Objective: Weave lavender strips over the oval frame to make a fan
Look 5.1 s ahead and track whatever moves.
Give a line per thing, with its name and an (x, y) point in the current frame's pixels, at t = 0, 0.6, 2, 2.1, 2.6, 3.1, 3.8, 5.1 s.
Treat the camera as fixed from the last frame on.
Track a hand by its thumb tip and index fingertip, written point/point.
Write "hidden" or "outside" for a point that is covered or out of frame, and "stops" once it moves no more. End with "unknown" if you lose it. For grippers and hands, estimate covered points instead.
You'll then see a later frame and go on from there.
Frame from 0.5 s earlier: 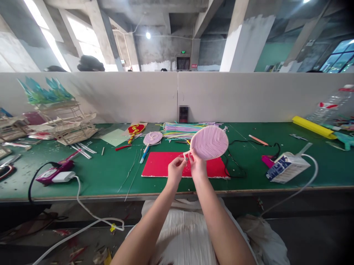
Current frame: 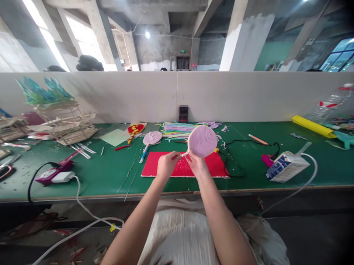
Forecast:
large lavender woven oval fan: (202, 141) (202, 141) (199, 142) (199, 143) (197, 143) (193, 144) (187, 142) (190, 144)
left hand: (179, 157)/(181, 157) (183, 158)/(178, 155) (178, 158)/(181, 155) (179, 158)/(181, 155) (182, 162)/(181, 160) (182, 162)/(182, 162) (180, 161)/(179, 161) (184, 163)/(181, 165)
right hand: (189, 151)/(191, 148) (188, 151)/(192, 144) (186, 153)/(191, 146) (186, 154)/(190, 147) (184, 154)/(188, 148) (183, 157)/(185, 151) (185, 156)/(185, 155) (181, 159)/(183, 155)

